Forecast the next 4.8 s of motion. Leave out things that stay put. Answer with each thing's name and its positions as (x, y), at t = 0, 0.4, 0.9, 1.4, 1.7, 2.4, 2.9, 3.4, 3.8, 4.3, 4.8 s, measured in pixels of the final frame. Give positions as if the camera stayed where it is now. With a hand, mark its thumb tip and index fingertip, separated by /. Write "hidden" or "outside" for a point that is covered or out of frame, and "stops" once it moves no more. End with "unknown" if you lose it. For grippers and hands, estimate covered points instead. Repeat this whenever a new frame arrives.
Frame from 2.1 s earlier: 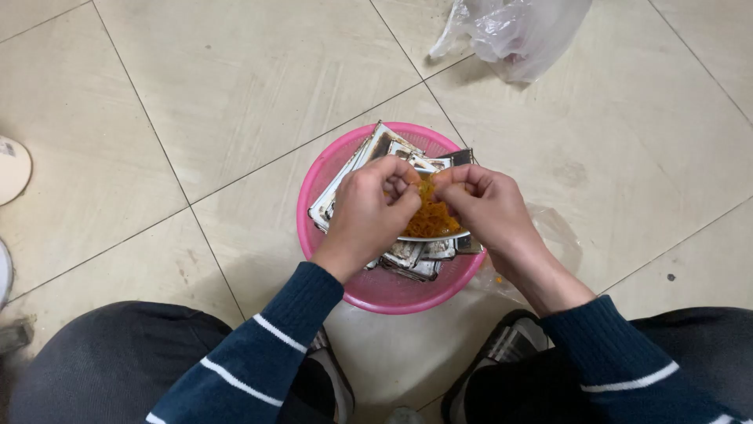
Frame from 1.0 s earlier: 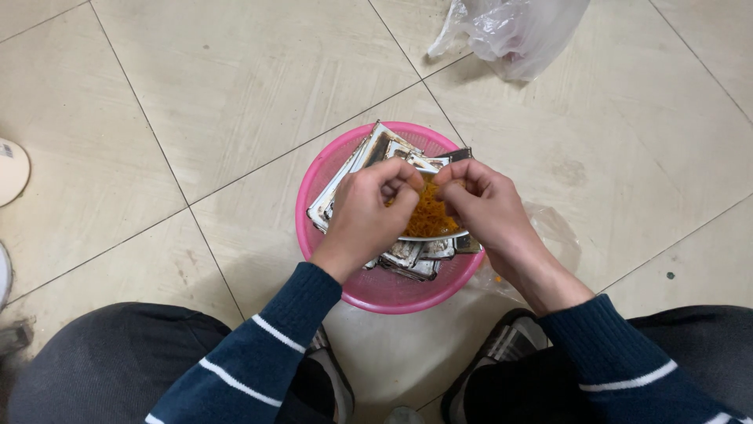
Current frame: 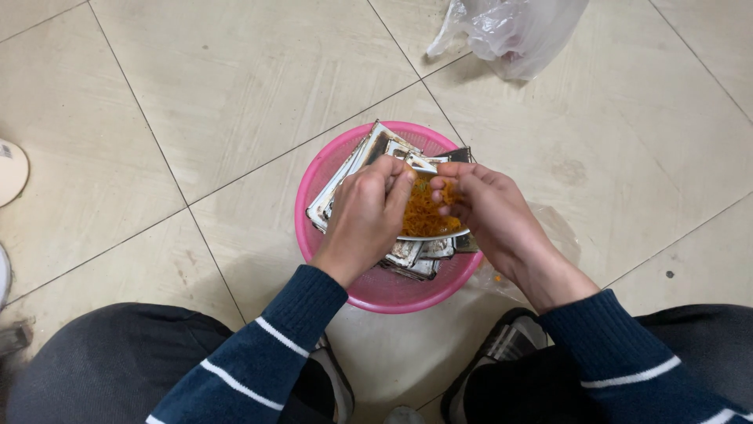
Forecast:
orange marigold flower piece: (449, 192) (446, 189) (441, 186) (429, 189) (442, 184) (428, 187) (433, 183) (450, 177) (453, 178) (434, 182) (434, 182)
left hand: (407, 174)/(413, 184) (409, 173)/(395, 204) (403, 195)/(401, 194) (415, 197)/(416, 194) (410, 190)/(409, 192) (419, 197)/(416, 197) (422, 199)/(418, 196) (407, 179)/(405, 187) (404, 189)/(404, 186) (427, 195)/(424, 191) (421, 183)/(416, 180)
right hand: (458, 187)/(439, 171) (454, 183)/(443, 168) (448, 191)/(436, 168) (432, 191)/(427, 171) (447, 185)/(437, 169) (434, 187)/(428, 171) (436, 184)/(431, 164) (457, 175)/(447, 161) (463, 175)/(449, 162) (439, 176)/(430, 169) (442, 177)/(433, 169)

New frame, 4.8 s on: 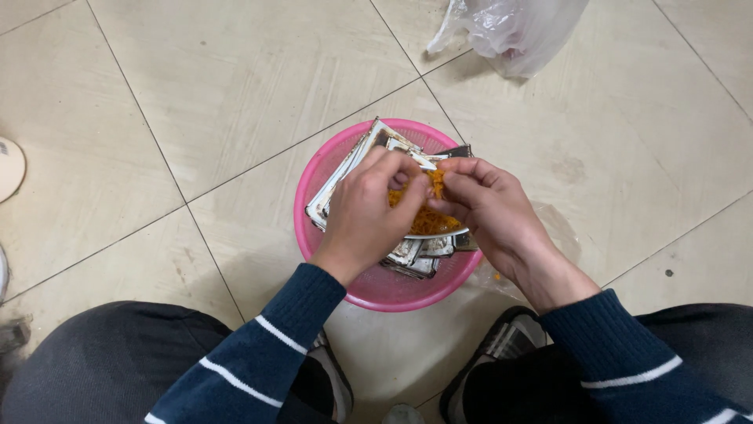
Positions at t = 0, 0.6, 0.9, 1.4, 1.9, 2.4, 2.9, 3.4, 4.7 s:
left hand: (422, 183)/(417, 179) (421, 190)/(419, 189) (428, 186)/(422, 181) (397, 169)/(398, 174) (419, 191)/(417, 189) (401, 174)/(399, 180) (410, 173)/(412, 180) (415, 177)/(419, 178) (422, 188)/(420, 187)
right hand: (443, 176)/(434, 168) (440, 177)/(432, 168) (443, 174)/(433, 168) (443, 180)/(430, 178) (438, 187)/(430, 170) (443, 184)/(434, 169) (430, 188)/(421, 186) (430, 181)/(418, 193) (434, 184)/(430, 186)

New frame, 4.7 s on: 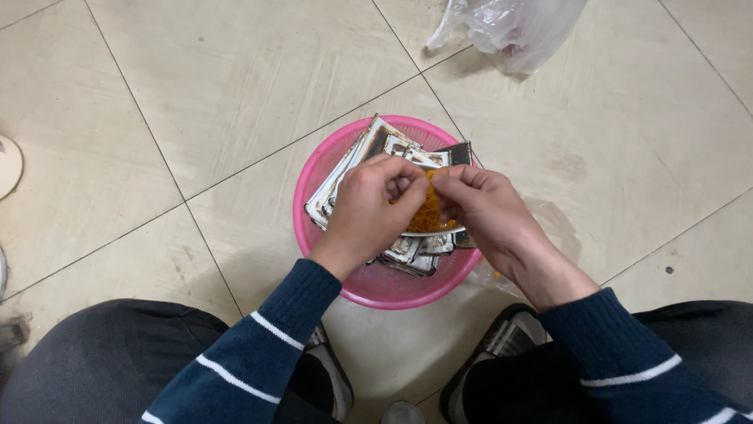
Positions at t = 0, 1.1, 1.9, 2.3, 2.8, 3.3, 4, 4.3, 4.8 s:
left hand: (423, 187)/(421, 187) (411, 190)/(408, 191) (417, 189)/(411, 193) (413, 176)/(419, 182) (417, 181)/(416, 186) (416, 182)/(413, 186) (422, 183)/(412, 188) (412, 173)/(411, 180) (392, 152)/(397, 160)
right hand: (435, 183)/(431, 185) (441, 172)/(430, 180) (421, 183)/(413, 194) (435, 175)/(427, 187) (424, 180)/(422, 190) (422, 182)/(419, 186) (429, 191)/(433, 191) (427, 186)/(430, 183) (440, 173)/(436, 172)

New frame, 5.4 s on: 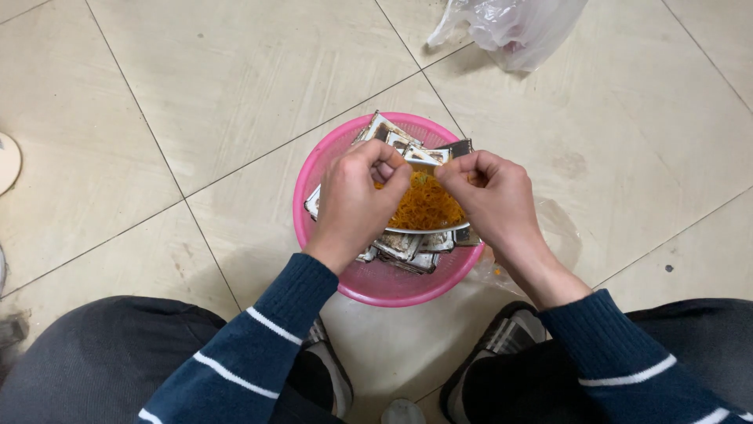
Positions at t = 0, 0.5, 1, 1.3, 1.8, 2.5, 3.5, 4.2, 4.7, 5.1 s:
orange marigold flower piece: (438, 172) (453, 177) (451, 184) (450, 183) (437, 178) (433, 180) (432, 176) (426, 175) stops
left hand: (404, 174)/(401, 173) (395, 183)/(403, 180) (391, 179)/(402, 178) (395, 186)/(400, 178) (421, 192)/(426, 174) (418, 192)/(426, 183) (401, 172)/(404, 172) (413, 174)/(410, 177) (418, 179)/(415, 179) (421, 178)/(413, 177)
right hand: (440, 177)/(442, 177) (458, 166)/(438, 161) (455, 187)/(441, 157) (455, 175)/(439, 159) (446, 185)/(432, 156) (433, 188)/(426, 164) (430, 176)/(426, 177) (430, 178)/(426, 178) (427, 183)/(422, 179) (423, 179)/(425, 175)

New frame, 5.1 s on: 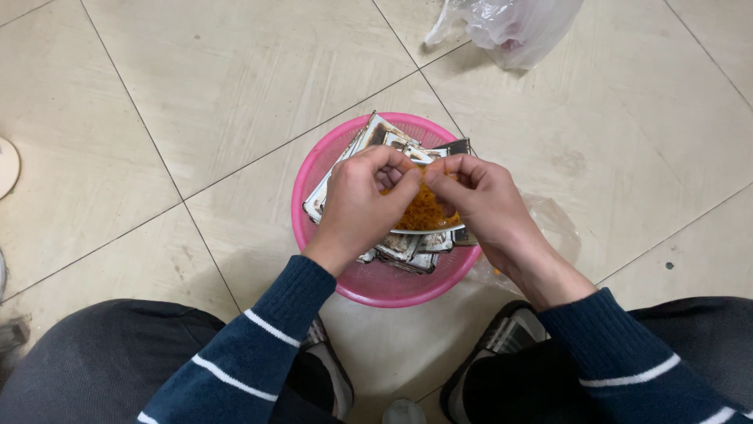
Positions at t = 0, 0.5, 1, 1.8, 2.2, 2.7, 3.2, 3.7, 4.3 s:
orange marigold flower piece: (424, 172) (431, 175) (421, 175) (434, 174) (457, 157) (445, 174) (449, 176) (427, 178) (425, 178)
left hand: (419, 178)/(411, 177) (417, 179)/(414, 180) (412, 182)/(411, 181) (412, 185)/(410, 185) (395, 178)/(398, 178) (408, 180)/(406, 179) (405, 184)/(405, 181) (419, 193)/(423, 171) (412, 177)/(407, 180)
right hand: (421, 179)/(423, 175) (417, 188)/(423, 171) (420, 186)/(422, 182) (439, 178)/(429, 180) (465, 159)/(451, 164) (434, 174)/(441, 181) (455, 168)/(438, 157) (433, 184)/(426, 160) (438, 177)/(427, 168)

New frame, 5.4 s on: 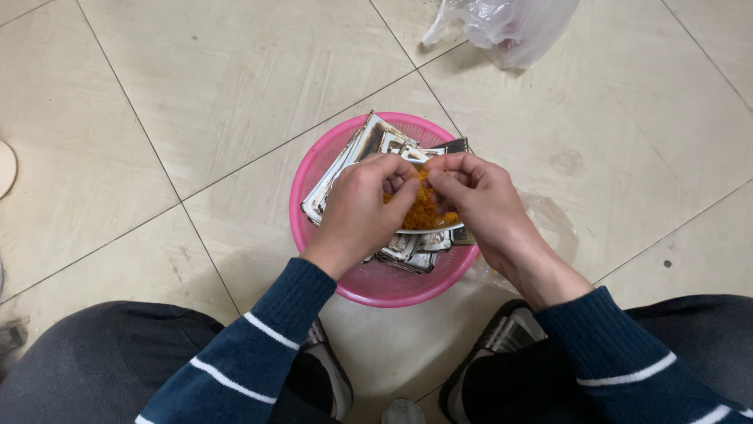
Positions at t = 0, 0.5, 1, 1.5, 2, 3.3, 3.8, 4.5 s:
left hand: (414, 188)/(412, 186) (412, 187)/(410, 184) (414, 187)/(411, 185) (413, 184)/(412, 182) (411, 190)/(405, 193) (400, 173)/(407, 179) (416, 187)/(413, 182) (413, 183)/(411, 182)
right hand: (433, 175)/(427, 169) (436, 169)/(428, 174) (422, 181)/(422, 187) (424, 180)/(420, 188) (419, 184)/(415, 194) (445, 169)/(426, 179) (438, 177)/(418, 184) (430, 176)/(424, 167)

